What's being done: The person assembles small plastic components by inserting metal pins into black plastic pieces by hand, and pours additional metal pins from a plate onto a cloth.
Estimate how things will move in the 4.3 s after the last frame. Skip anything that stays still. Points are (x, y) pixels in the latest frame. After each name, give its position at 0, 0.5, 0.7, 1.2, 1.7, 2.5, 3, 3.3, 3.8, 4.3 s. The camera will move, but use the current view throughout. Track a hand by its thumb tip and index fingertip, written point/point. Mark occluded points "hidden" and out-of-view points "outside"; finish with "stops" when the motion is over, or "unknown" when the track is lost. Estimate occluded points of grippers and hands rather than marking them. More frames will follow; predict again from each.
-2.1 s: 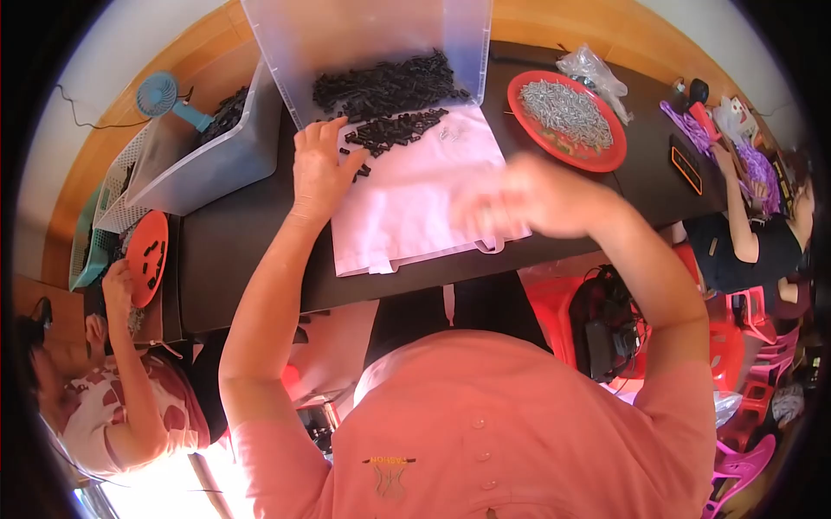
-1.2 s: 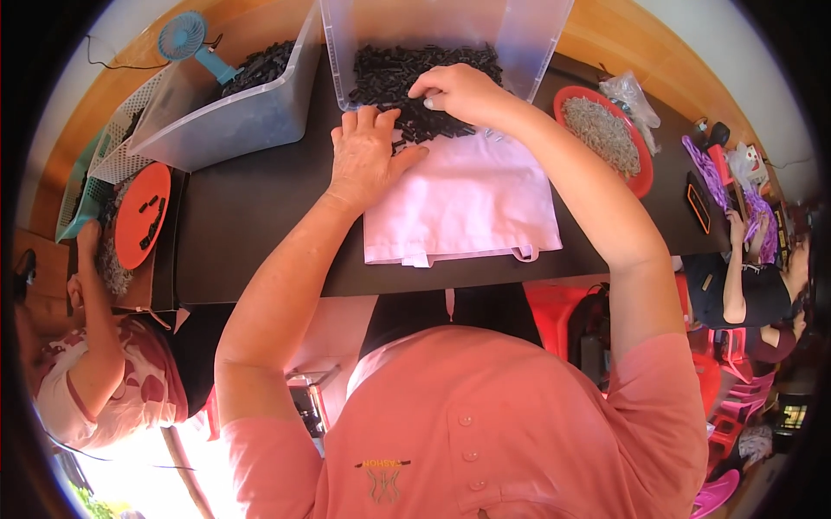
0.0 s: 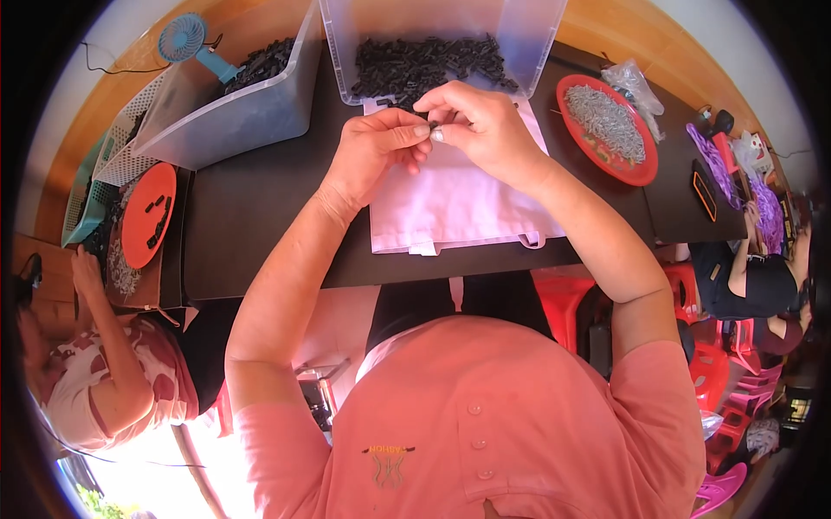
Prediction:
small black plastic piece: (432, 125) (425, 127) (448, 113) (486, 154) (501, 156) (461, 122) hidden hidden hidden hidden
black plastic clip piece: hidden hidden hidden hidden (452, 155) (454, 131) (457, 144) (457, 141) stops
left hand: (423, 126)/(428, 130) (415, 124)/(425, 129) (421, 146)/(418, 143) (436, 132)/(441, 123) (447, 160)/(442, 156) (448, 139)/(447, 134) (453, 145)/(453, 137) stops
right hand: (443, 131)/(429, 114) (432, 131)/(430, 122) (459, 118)/(453, 112) (494, 155)/(495, 149) (509, 135)/(508, 126) (477, 127)/(468, 116) (466, 133)/(460, 125) (496, 125)/(492, 119) (510, 134)/(513, 128) (501, 133)/(500, 125)

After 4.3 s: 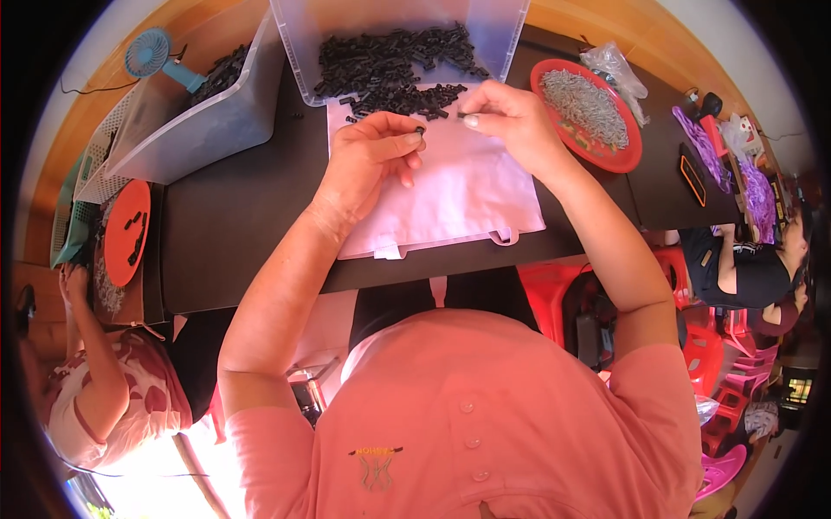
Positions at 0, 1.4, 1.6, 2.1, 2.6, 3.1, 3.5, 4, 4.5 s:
black plastic clip piece: (419, 131) (421, 136) (422, 137) (418, 122) (420, 127) (409, 128) (421, 130) (428, 139) (434, 152)
left hand: (417, 137)/(420, 130) (415, 135)/(423, 136) (416, 135)/(424, 137) (408, 126)/(416, 126) (414, 130)/(422, 129) (405, 133)/(409, 134) (410, 129)/(422, 130) (415, 135)/(427, 138) (430, 142)/(435, 149)
right hand: (470, 124)/(469, 117) (438, 129)/(414, 128) (434, 131)/(409, 126) (426, 123)/(427, 121) (429, 123)/(431, 118) (418, 153)/(418, 129) (417, 145)/(429, 123) (420, 152)/(439, 132) (417, 154)/(434, 143)

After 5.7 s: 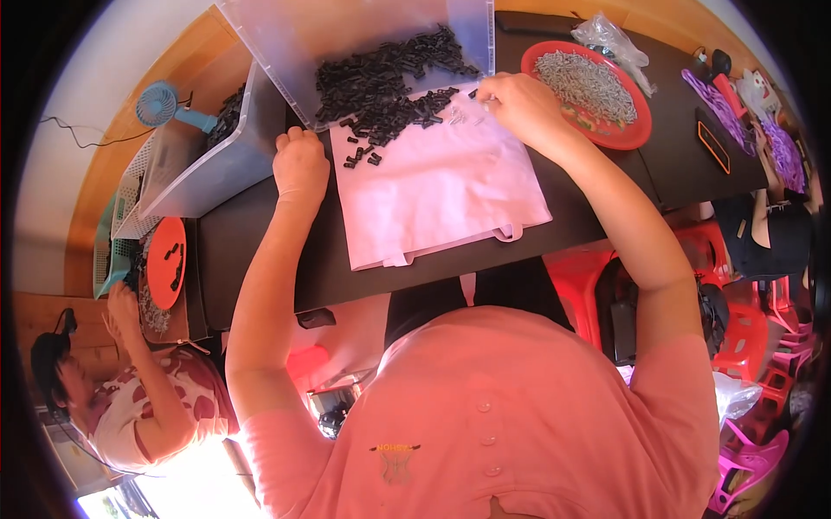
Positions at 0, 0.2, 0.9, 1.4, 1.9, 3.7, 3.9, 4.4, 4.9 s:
black plastic clip piece: hidden hidden hidden (448, 114) (442, 119) hidden hidden (448, 94) (393, 135)
small metal pin: hidden hidden hidden hidden hidden (489, 50) (501, 46) (479, 64) (410, 107)
left hand: (308, 154)/(307, 144) (305, 160)/(307, 150) (417, 134)/(415, 127) (439, 113)/(442, 123) (433, 114)/(436, 120) (448, 69)/(447, 80) (461, 86)/(454, 82) (443, 87)/(449, 93) (381, 130)/(404, 125)
right hand: (494, 102)/(486, 98) (474, 108)/(464, 105) (464, 119)/(463, 114) (458, 110)/(457, 103) (459, 98)/(458, 98) (499, 47)/(493, 53) (511, 44)/(506, 50) (487, 63)/(485, 70) (419, 110)/(423, 109)

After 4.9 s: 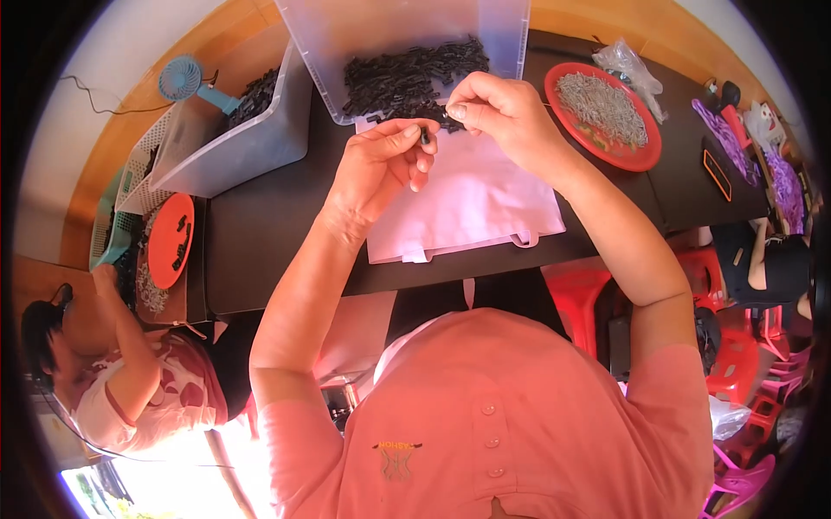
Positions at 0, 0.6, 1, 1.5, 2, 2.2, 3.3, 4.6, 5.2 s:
black plastic clip piece: (425, 135) (412, 126) (414, 125) (413, 128) (383, 120) (374, 118) (420, 135) stops
small metal pin: (445, 110) (420, 126) hidden hidden hidden hidden hidden hidden hidden
left hand: (415, 129)/(436, 127) (407, 131)/(419, 115) (412, 134)/(414, 106) (402, 125)/(402, 104) (376, 118)/(384, 121) (365, 117)/(374, 120) (416, 137)/(418, 135) (417, 145)/(417, 143) (414, 138)/(424, 137)
right hand: (454, 114)/(457, 113) (426, 123)/(434, 123) (421, 123)/(429, 127) (415, 139)/(417, 123) (412, 132)/(407, 127) (412, 153)/(411, 152) (418, 118)/(415, 120) (422, 135)/(424, 133) (426, 148)/(424, 131)

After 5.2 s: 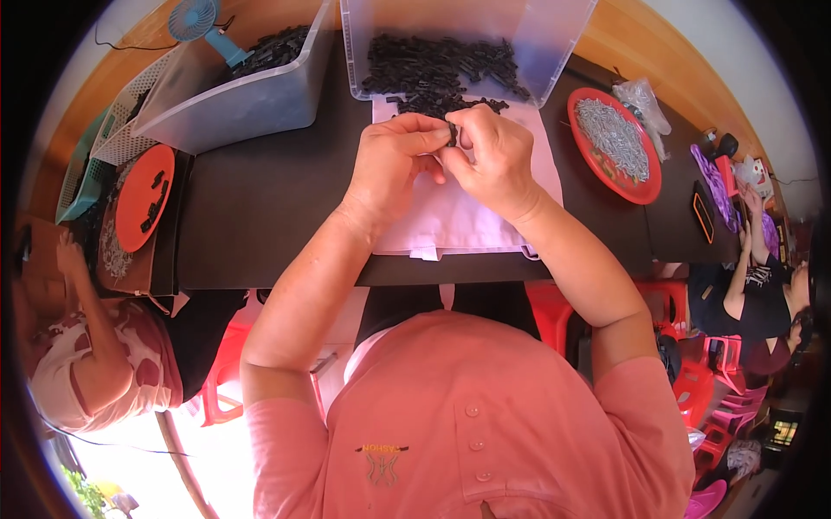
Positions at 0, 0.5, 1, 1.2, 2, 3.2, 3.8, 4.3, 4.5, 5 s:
black plastic clip piece: (452, 134) (453, 135) (310, 27) hidden hidden hidden hidden hidden hidden hidden
black plastic clip piece: hidden hidden hidden hidden (465, 132) (418, 96) (430, 106) (450, 115) stops
left hand: (443, 129)/(451, 131) (445, 129)/(452, 135) (313, 40)/(307, 23) (456, 118)/(467, 108) (462, 133)/(464, 131) (412, 93)/(412, 93) (423, 103)/(424, 103) (444, 118)/(447, 118) stops
right hand: (451, 143)/(457, 125) (444, 144)/(457, 126) (511, 124)/(517, 117) (522, 120)/(524, 118) (492, 147)/(488, 140) (470, 151)/(469, 139) (450, 115)/(443, 111) (458, 104)/(450, 100) (457, 109)/(456, 104) (455, 115)/(453, 109)

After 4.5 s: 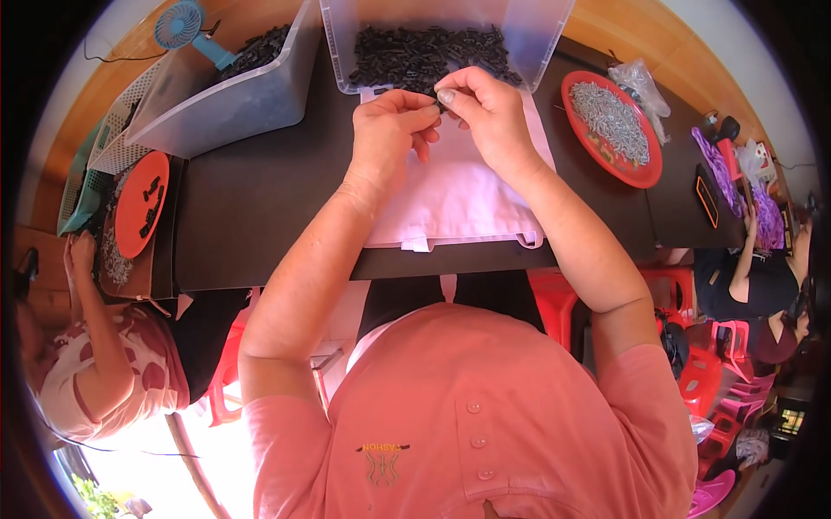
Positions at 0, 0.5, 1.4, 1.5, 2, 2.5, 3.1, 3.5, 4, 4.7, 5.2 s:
black plastic clip piece: (439, 105) (438, 106) (440, 109) (445, 113) (455, 119) (448, 112) hidden hidden hidden hidden hidden
left hand: (434, 108)/(435, 108) (436, 110)/(437, 110) (435, 114)/(436, 113) (438, 115)/(440, 114) (437, 99)/(452, 119) (436, 100)/(444, 115) (347, 57)/(344, 46) (480, 101)/(487, 86) (446, 131)/(448, 126) (486, 123)/(483, 116) (490, 132)/(481, 129)
right hand: (444, 96)/(442, 91) (442, 103)/(440, 97) (439, 130)/(447, 109) (443, 125)/(452, 106) (451, 127)/(470, 118) (432, 123)/(454, 110) (506, 194)/(517, 173) (498, 204)/(511, 187) stops

